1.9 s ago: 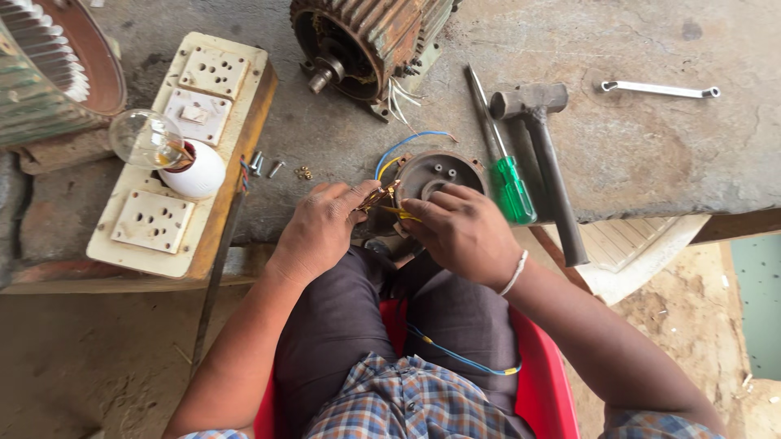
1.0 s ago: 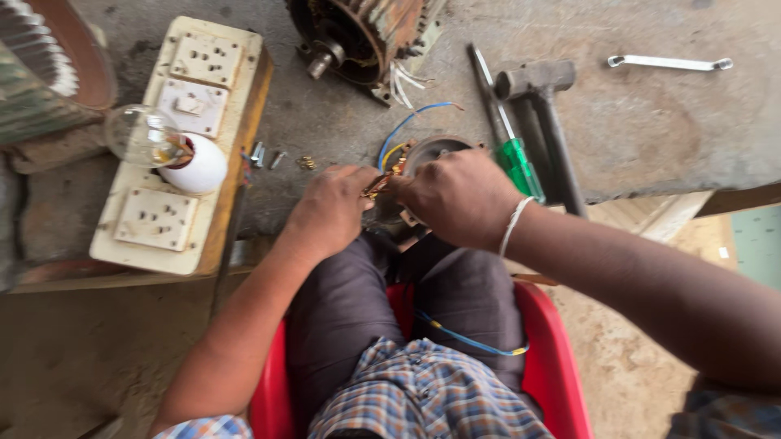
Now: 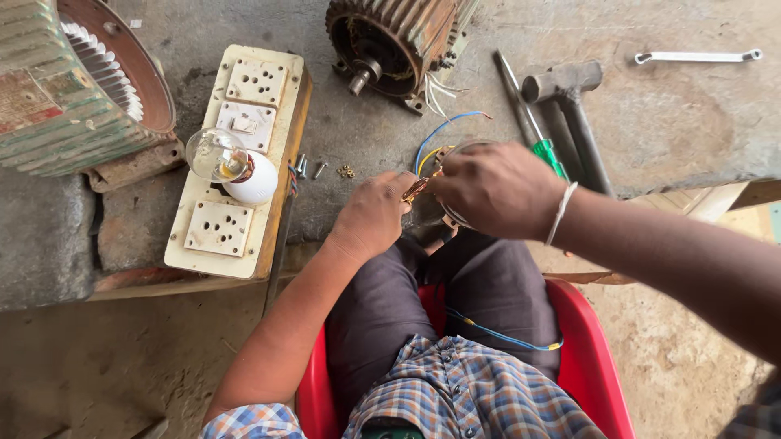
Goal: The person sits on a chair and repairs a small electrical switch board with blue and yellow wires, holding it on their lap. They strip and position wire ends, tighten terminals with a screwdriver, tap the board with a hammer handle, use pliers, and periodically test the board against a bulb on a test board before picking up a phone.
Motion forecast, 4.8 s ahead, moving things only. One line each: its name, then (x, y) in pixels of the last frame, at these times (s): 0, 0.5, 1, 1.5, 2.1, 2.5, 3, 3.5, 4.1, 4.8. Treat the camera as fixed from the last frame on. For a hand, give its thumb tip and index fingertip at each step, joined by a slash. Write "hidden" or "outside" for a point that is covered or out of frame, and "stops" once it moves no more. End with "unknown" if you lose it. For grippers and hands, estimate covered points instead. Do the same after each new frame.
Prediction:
small brown switch board with blue and yellow wires: (419, 187) (412, 180) (413, 180) (378, 185) (302, 242) (376, 271) (382, 229) (384, 218) (367, 227) (353, 199)
small yellow screwdriver: hidden hidden hidden (483, 239) (462, 267) (427, 298) (427, 261) (411, 245) (413, 265) hidden
left hand: (406, 205)/(413, 181) (399, 202)/(399, 183) (401, 203)/(397, 186) (384, 207)/(378, 188) (325, 270)/(308, 236) (363, 296)/(361, 260) (355, 231)/(356, 217) (371, 227)/(358, 204) (360, 247)/(345, 218) (356, 217)/(333, 200)
right hand: (447, 203)/(442, 192) (440, 215)/(419, 193) (446, 218)/(429, 195) (476, 248)/(474, 223) (457, 277)/(454, 255) (428, 310)/(419, 285) (423, 270)/(415, 244) (407, 256)/(397, 229) (410, 275)/(401, 252) (394, 252)/(378, 232)

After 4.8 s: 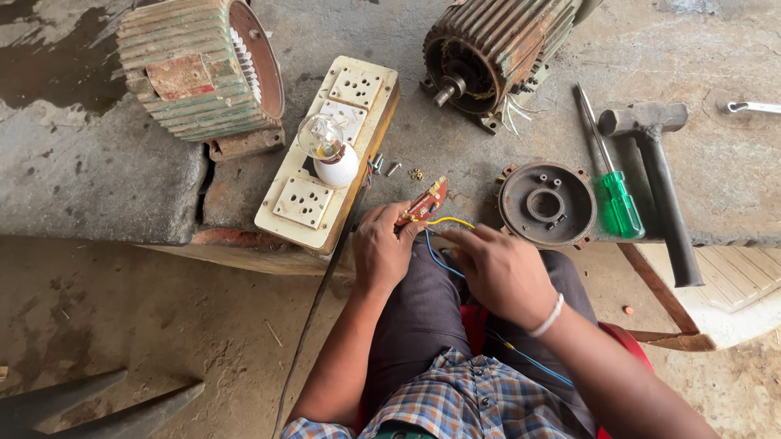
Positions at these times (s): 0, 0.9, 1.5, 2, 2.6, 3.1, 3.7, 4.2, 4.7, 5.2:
small brown switch board with blue and yellow wires: (425, 204) (429, 204) (430, 204) (427, 212) (426, 213) (423, 213) (422, 214) (420, 216) (427, 241) (424, 250)
small yellow screwdriver: hidden (438, 227) (441, 238) (444, 247) (442, 244) (439, 243) (436, 241) (435, 240) (462, 261) (458, 298)
left hand: (424, 221)/(407, 202) (429, 223)/(419, 202) (426, 221)/(417, 203) (424, 230)/(412, 216) (424, 233)/(407, 223) (423, 235)/(403, 226) (421, 238)/(403, 227) (421, 238)/(403, 226) (424, 253)/(414, 240) (411, 251)/(409, 242)
right hand: (455, 256)/(443, 234) (444, 245)/(433, 222) (449, 253)/(435, 223) (441, 256)/(435, 234) (439, 259)/(431, 233) (438, 254)/(431, 231) (436, 257)/(427, 233) (438, 259)/(426, 234) (453, 267)/(452, 249) (449, 310)/(442, 289)

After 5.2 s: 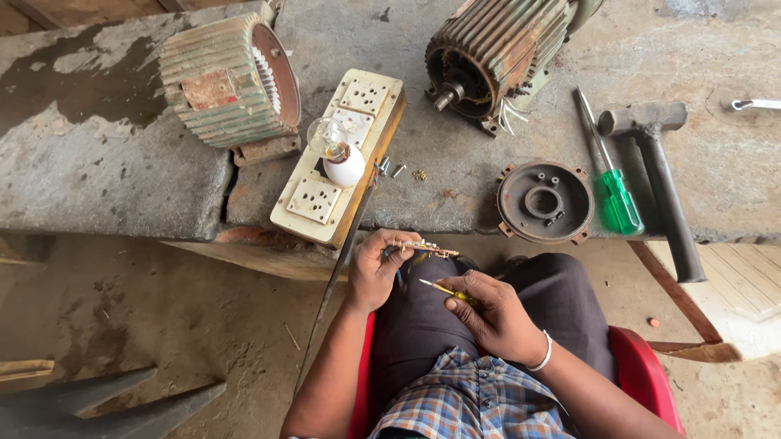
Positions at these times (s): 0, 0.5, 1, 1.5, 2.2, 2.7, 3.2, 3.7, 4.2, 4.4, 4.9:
small brown switch board with blue and yellow wires: (425, 249) (414, 245) (425, 259) (435, 278) (433, 273) (435, 262) (420, 260) (434, 264) (422, 270) (425, 276) (420, 279)
small yellow screwdriver: (455, 294) (446, 294) (464, 272) (468, 274) (468, 271) (471, 268) (473, 276) (463, 283) hidden hidden hidden
left hand: (411, 249)/(410, 240) (399, 245)/(396, 243) (410, 255)/(405, 253) (419, 266)/(416, 267) (419, 264)/(416, 261) (423, 268)/(418, 251) (414, 267)/(409, 238) (407, 269)/(426, 245) (396, 255)/(421, 243) (399, 255)/(421, 246) (398, 256)/(420, 251)
right hand: (446, 305)/(440, 285) (440, 306)/(433, 288) (451, 285)/(451, 247) (448, 286)/(432, 273) (445, 286)/(432, 270) (446, 277)/(436, 253) (466, 292)/(456, 262) (458, 290)/(449, 266) (445, 296)/(431, 270) (444, 298)/(433, 273) (438, 299)/(424, 272)

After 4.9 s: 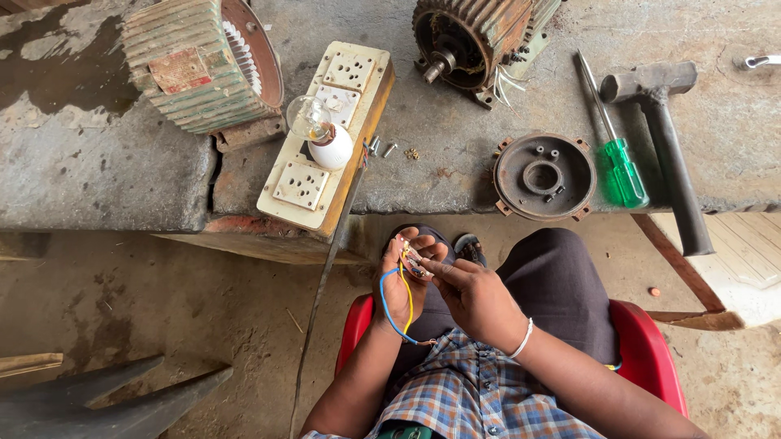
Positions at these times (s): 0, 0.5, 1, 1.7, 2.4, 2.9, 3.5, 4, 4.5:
small brown switch board with blue and yellow wires: (415, 262) (411, 246) (444, 229) (415, 239) (424, 246) (451, 250) (446, 247) (433, 248) (432, 256)
small yellow screwdriver: hidden (490, 271) (522, 267) (624, 222) (771, 157) (505, 285) (511, 265) (491, 284) (479, 278)
left hand: (391, 240)/(414, 234) (380, 240)/(402, 228) (404, 229)/(419, 212) (382, 244)/(390, 227) (396, 221)/(415, 203) (424, 252)/(434, 242) (423, 264)/(430, 242) stops
right hand: (433, 283)/(418, 257) (487, 278)/(486, 258) (520, 280)/(518, 264) (544, 421)/(523, 392) (769, 161)/outside (503, 296)/(496, 272) (513, 280)/(510, 258) (498, 302)/(486, 274) (476, 288)/(474, 267)

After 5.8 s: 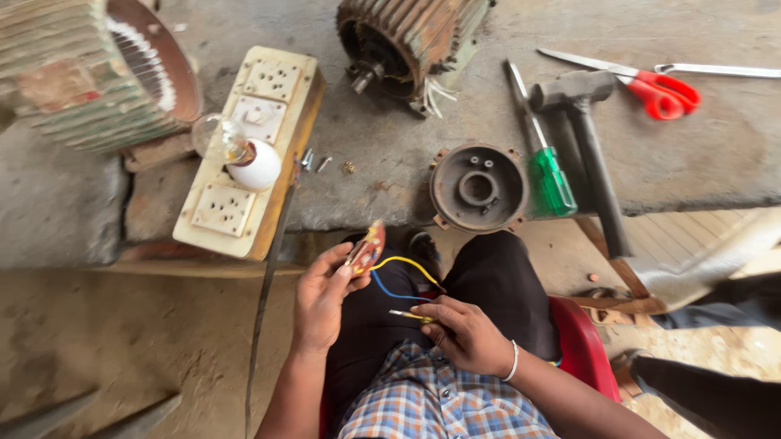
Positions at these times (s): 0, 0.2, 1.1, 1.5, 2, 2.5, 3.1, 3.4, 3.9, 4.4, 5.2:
small brown switch board with blue and yellow wires: (367, 249) (379, 247) (388, 247) (389, 247) (387, 248) (399, 270) (400, 269) (397, 268) (396, 277) (408, 271) (385, 261)
small yellow screwdriver: (421, 318) (418, 328) (426, 319) (427, 317) (426, 311) (423, 309) (424, 308) (447, 310) (648, 149) (635, 154) (635, 154)
left hand: (346, 267)/(351, 247) (354, 262)/(360, 248) (362, 259)/(367, 248) (363, 259)/(368, 249) (365, 260)/(371, 242) (374, 279)/(381, 263) (374, 280)/(380, 262) (370, 278)/(373, 257) (373, 280)/(382, 267) (381, 287)/(378, 279) (368, 269)/(373, 251)
right hand: (425, 329)/(414, 312) (423, 338)/(411, 320) (431, 331)/(417, 306) (434, 329)/(418, 305) (436, 322)/(421, 296) (433, 320)/(417, 295) (433, 320)/(417, 295) (453, 317)/(442, 294) (646, 154)/(655, 131) (565, 178)/(573, 148) (698, 104)/(700, 80)

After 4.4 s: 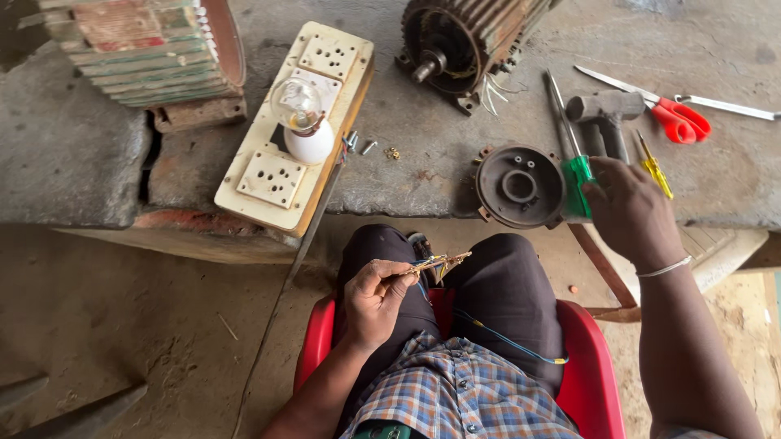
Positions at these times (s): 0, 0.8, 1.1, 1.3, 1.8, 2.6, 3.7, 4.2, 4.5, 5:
small brown switch board with blue and yellow wires: (437, 263) (407, 253) (404, 244) (404, 244) (404, 244) (401, 253) (408, 262) (398, 258) (413, 254) (426, 254)
left hand: (408, 277)/(406, 269) (391, 260)/(395, 242) (398, 258)/(400, 249) (395, 257)/(397, 250) (392, 255)/(398, 245) (397, 268)/(396, 253) (397, 273)/(401, 267) (393, 266)/(393, 256) (406, 266)/(408, 254) (417, 266)/(418, 254)
right hand: (587, 189)/(597, 163) (704, 137)/(707, 116) (666, 147)/(677, 123) (635, 193)/(629, 177) (451, 313)/(436, 294) (458, 275)/(450, 257) (584, 357)/(620, 344) (463, 287)/(459, 270) (449, 291)/(443, 270) (446, 293)/(437, 272)

